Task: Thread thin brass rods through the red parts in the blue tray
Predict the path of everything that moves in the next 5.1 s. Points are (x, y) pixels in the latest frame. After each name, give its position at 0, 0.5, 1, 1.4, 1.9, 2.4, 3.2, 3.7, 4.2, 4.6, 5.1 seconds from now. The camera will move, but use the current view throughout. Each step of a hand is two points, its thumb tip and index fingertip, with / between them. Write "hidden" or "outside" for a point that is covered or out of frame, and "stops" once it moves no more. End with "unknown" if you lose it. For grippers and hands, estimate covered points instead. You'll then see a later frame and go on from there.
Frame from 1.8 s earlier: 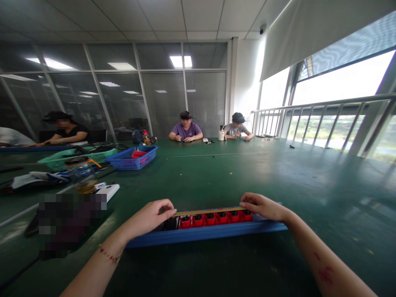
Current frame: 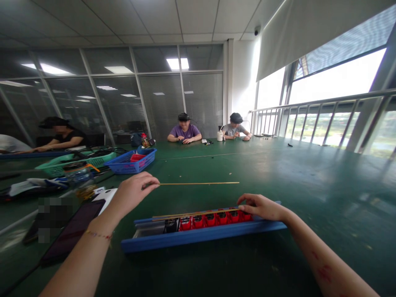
thin brass rod: (197, 183) (202, 198) (205, 199) stops
thin brass rod: (198, 212) (198, 212) (199, 211) (212, 198) (205, 199) (199, 202) (208, 200) (208, 200) (208, 200) (205, 200) (205, 197)
thin brass rod: (198, 214) (198, 214) (198, 214) (198, 214) (198, 214) (198, 214) (209, 210) (203, 197) (210, 200) (205, 200) (205, 198)
left hand: (159, 186)/(160, 186) (174, 202)/(175, 204) (174, 204)/(176, 205) (174, 203)/(176, 205) (174, 201)/(176, 204) (175, 201)/(176, 204) (183, 213)/(183, 218) (175, 198)/(174, 201) (186, 203)/(188, 202) (172, 205)/(179, 203) (179, 200)/(181, 203)
right hand: (241, 208)/(238, 206) (240, 209)/(236, 209) (237, 205)/(235, 208) (246, 191)/(245, 192) (236, 197)/(236, 198) (230, 199)/(227, 199) (230, 200)/(226, 199) (240, 183)/(242, 188) (235, 189)/(237, 193) (233, 202)/(230, 197) (235, 201)/(230, 200)

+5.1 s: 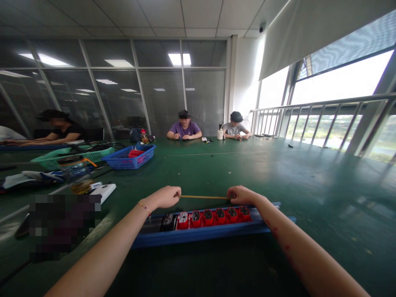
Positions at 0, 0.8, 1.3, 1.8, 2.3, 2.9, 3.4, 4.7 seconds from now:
thin brass rod: (204, 197) (205, 210) (206, 208) (206, 205) (205, 211) (206, 211) (206, 211) (215, 198)
thin brass rod: (204, 197) (203, 211) (204, 211) (205, 209) (204, 213) stops
thin brass rod: (204, 197) (206, 214) (210, 214) (208, 209) (207, 214) stops
left hand: (177, 199)/(179, 201) (172, 209)/(174, 210) (172, 208)/(172, 214) (171, 209)/(169, 217) (170, 214)/(169, 215) (171, 213)/(167, 217) (171, 215)/(166, 219) (163, 213)/(162, 218)
right hand: (234, 201)/(229, 200) (243, 206)/(241, 206) (247, 201)/(247, 207) (247, 196)/(244, 204) (246, 206)/(243, 206) (247, 207)/(244, 207) (247, 207)/(246, 208) (251, 182)/(253, 188)

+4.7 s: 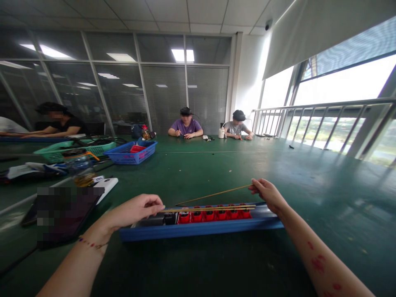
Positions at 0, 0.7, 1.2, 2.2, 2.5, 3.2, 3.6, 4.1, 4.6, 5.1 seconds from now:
thin brass rod: (217, 194) (204, 198) (205, 198) (205, 199) (205, 199) (205, 199) (205, 199) (209, 198) (210, 197) (205, 197)
thin brass rod: (207, 208) (207, 208) (206, 206) (207, 194) (208, 197) (205, 197) (205, 197) (210, 196) (210, 197) (206, 198)
thin brass rod: (207, 210) (207, 208) (207, 208) (207, 208) (207, 208) (210, 206) (200, 192) (209, 195) (210, 197) (205, 201)
left hand: (165, 207)/(164, 211) (164, 208)/(162, 215) (164, 206)/(162, 210) (177, 195)/(176, 196) (181, 194)/(182, 194) (168, 202)/(168, 205) (169, 190)/(169, 192) (182, 197)/(184, 198) (176, 200)/(180, 200) (173, 206)/(176, 199)
right hand: (252, 180)/(254, 186) (239, 196)/(239, 197) (241, 196)/(239, 197) (241, 196)/(236, 194) (241, 196)/(238, 197) (241, 196)/(239, 197) (241, 197)/(235, 183) (241, 196)/(237, 196) (242, 198)/(239, 196) (248, 198)/(245, 194)

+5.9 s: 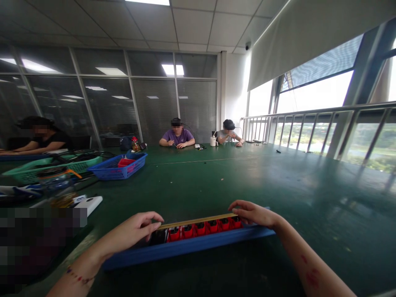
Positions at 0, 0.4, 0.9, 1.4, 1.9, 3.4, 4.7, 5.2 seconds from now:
thin brass rod: (198, 219) (197, 220) (193, 221) (196, 218) (213, 201) (196, 208) (193, 208) (200, 207)
thin brass rod: (198, 219) (197, 222) (193, 222) (198, 222) (197, 221) (194, 208) (193, 207) (200, 206)
thin brass rod: (198, 221) (197, 223) (193, 224) (197, 224) (194, 224) (194, 224) (191, 203) (200, 205)
left hand: (161, 223)/(164, 223) (161, 224)/(163, 224) (155, 227)/(149, 236) (155, 227)/(153, 232) (154, 224)/(156, 227) (159, 210)/(157, 213) (150, 210)/(149, 212) (169, 213)/(168, 214)
right hand: (235, 211)/(230, 212) (234, 213)/(230, 213) (236, 213)/(234, 213) (239, 208)/(237, 213) (253, 188)/(252, 197) (230, 203)/(226, 203) (234, 199)/(225, 196) (237, 200)/(231, 198)

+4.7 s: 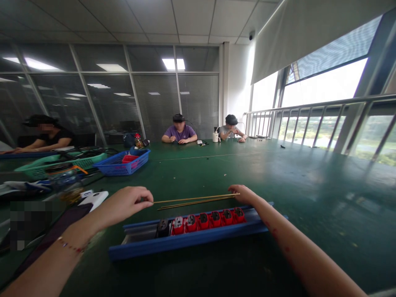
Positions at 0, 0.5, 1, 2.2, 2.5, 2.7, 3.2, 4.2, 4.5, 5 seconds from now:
thin brass rod: (197, 203) (203, 202) (202, 200) (203, 187) (203, 196) (202, 197) (201, 201) (199, 215) (201, 214) (202, 214)
thin brass rod: (197, 202) (203, 201) (202, 200) (203, 187) (203, 197) (203, 199) (202, 203) (199, 215) stops
thin brass rod: (194, 198) (203, 200) (202, 200) (203, 187) (203, 198) (202, 201) (201, 205) (199, 217) (200, 217) (202, 217)
left hand: (154, 204)/(153, 206) (172, 207)/(172, 209) (171, 208)/(175, 204) (172, 195)/(172, 199) (168, 203)/(170, 203) (168, 205)/(172, 204) (165, 208)/(167, 208) (166, 218)/(164, 221) (166, 218)/(168, 222) (166, 218)/(167, 221)
right hand: (237, 195)/(228, 192) (240, 196)/(234, 194) (235, 199)/(229, 196) (234, 186)/(231, 186) (236, 186)/(238, 195) (238, 184)/(237, 188) (239, 186)/(232, 188) (234, 206)/(232, 208) (235, 207)/(233, 213) (240, 209)/(237, 208)

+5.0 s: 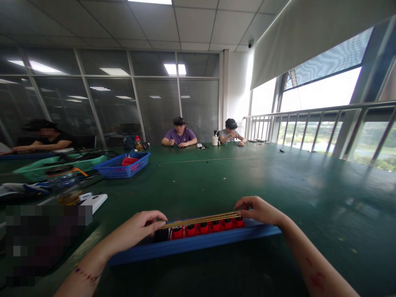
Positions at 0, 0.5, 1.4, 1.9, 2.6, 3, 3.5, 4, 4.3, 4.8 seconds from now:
thin brass rod: (202, 218) (203, 214) (198, 202) (197, 203) (201, 205) stops
thin brass rod: (202, 219) (204, 219) (203, 219) (203, 219) (198, 205) (200, 207) stops
thin brass rod: (202, 221) (204, 221) (199, 222) (199, 222) (199, 222) (199, 222) (202, 222) (203, 222) (199, 209) (205, 205)
left hand: (165, 222)/(166, 225) (166, 222)/(167, 225) (160, 224)/(159, 227) (161, 225)/(157, 231) (166, 209)/(164, 211) (174, 210)/(173, 210) (181, 223)/(178, 224) (183, 225)/(182, 229) (177, 207)/(176, 212) (180, 210)/(181, 211)
right hand: (239, 213)/(236, 212) (239, 206)/(235, 209) (232, 198)/(231, 200) (232, 201)/(228, 203) (231, 198)/(231, 199) (231, 203)/(228, 202) stops

